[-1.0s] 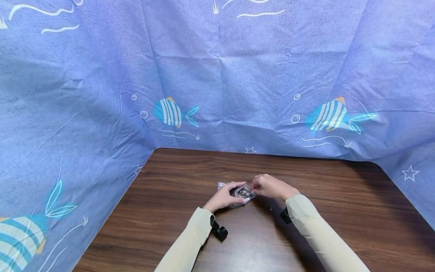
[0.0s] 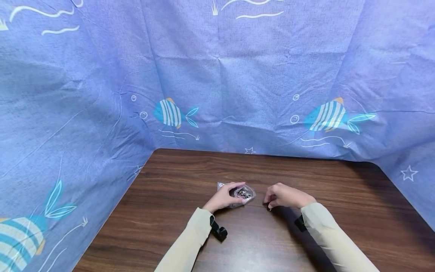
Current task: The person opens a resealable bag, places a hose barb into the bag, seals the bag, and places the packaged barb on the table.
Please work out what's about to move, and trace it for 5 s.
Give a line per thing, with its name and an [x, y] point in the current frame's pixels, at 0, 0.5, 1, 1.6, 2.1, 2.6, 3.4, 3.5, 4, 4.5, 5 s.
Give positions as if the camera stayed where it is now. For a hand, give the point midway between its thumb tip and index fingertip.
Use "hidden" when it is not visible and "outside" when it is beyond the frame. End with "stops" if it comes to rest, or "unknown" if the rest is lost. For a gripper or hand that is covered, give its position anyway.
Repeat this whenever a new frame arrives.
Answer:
small metal hose barb: [270, 209] [270, 209] [269, 209] [268, 208] [262, 200] [258, 194] [252, 188] [252, 188] [251, 188] hidden hidden
right hand: [268, 208] [272, 212] [272, 211] [270, 209] [265, 201] [260, 195] [254, 190] [253, 191] [252, 191] [250, 191] [251, 194]

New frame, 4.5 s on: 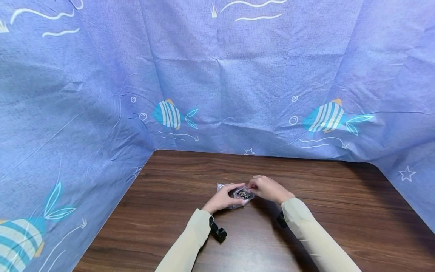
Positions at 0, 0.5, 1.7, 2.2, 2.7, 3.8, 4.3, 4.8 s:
clear resealable bag: [239, 196] [238, 197] [238, 198] [237, 204] [238, 204] [250, 189] [255, 184] [256, 183]
left hand: [246, 194] [241, 184] [246, 191] [244, 189] [243, 187] [241, 173] stops
right hand: [249, 192] [250, 195] [248, 206] [252, 203] [251, 202] [266, 183] [269, 176] [269, 175]

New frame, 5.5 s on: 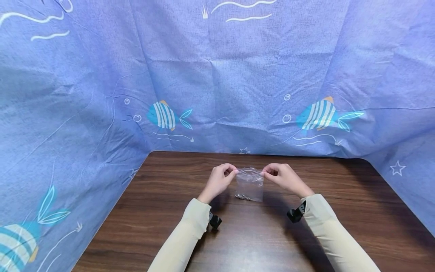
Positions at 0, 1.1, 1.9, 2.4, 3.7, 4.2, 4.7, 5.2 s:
clear resealable bag: [249, 185] [249, 187] [248, 188] [248, 188] [248, 188] [248, 187] [249, 188] [252, 200]
left hand: [238, 173] [240, 174] [243, 175] [243, 175] [245, 176] [241, 174] [242, 178] [245, 186]
right hand: [263, 176] [259, 178] [256, 178] [255, 178] [253, 177] [256, 176] [261, 180] [265, 190]

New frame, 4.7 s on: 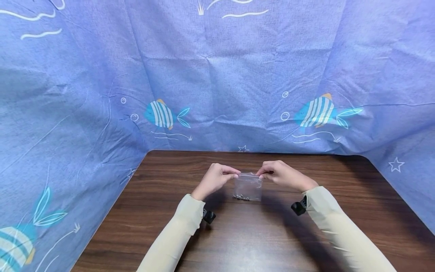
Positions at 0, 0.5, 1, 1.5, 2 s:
clear resealable bag: [247, 187] [251, 199] [252, 199] [251, 193] [250, 191]
left hand: [240, 176] [243, 184] [243, 182] [241, 173] [239, 173]
right hand: [259, 179] [263, 189] [264, 187] [261, 177] [259, 175]

